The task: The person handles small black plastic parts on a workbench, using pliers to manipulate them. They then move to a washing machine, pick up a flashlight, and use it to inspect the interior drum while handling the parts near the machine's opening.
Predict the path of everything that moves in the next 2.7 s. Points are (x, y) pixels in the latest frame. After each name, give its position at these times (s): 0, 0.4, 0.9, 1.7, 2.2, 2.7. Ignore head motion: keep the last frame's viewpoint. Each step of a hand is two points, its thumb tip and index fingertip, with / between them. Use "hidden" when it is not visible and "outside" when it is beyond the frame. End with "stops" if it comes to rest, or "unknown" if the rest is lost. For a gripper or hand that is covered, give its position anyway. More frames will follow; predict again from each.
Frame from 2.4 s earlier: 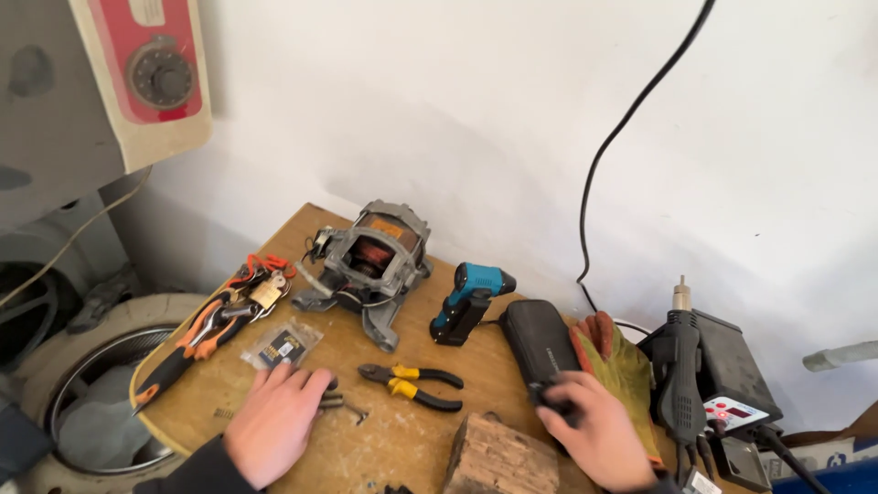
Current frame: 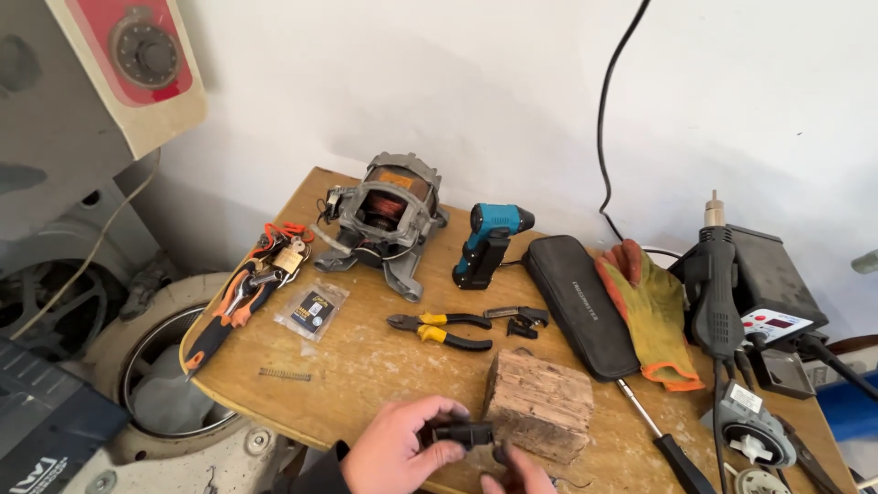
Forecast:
left hand: (460, 453)/(464, 415) (466, 458)/(488, 397) (462, 454)/(477, 406) (466, 451)/(471, 412) (464, 450)/(473, 411) (459, 444)/(468, 395)

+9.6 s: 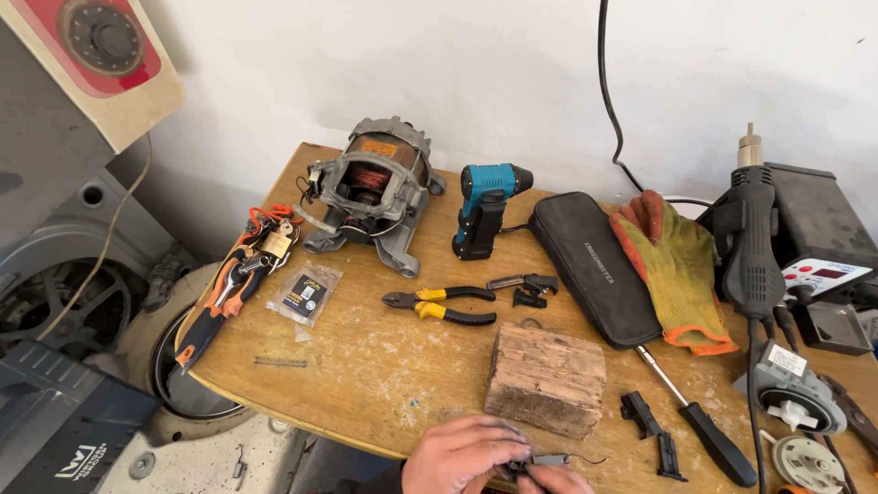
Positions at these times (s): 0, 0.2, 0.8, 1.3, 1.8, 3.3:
black plastic switch housing: (513, 468) (512, 468) (514, 471) (516, 475) (516, 478) (475, 450)
left hand: (501, 461)/(518, 450) (501, 461)/(518, 446) (492, 463)/(521, 445) (501, 473)/(525, 450) (505, 471)/(524, 456) (458, 456)/(477, 434)
right hand: (523, 476)/(530, 465) (522, 477)/(531, 468) (525, 481)/(533, 472) (527, 485)/(535, 477) (526, 486)/(535, 479) (501, 334)/(519, 320)

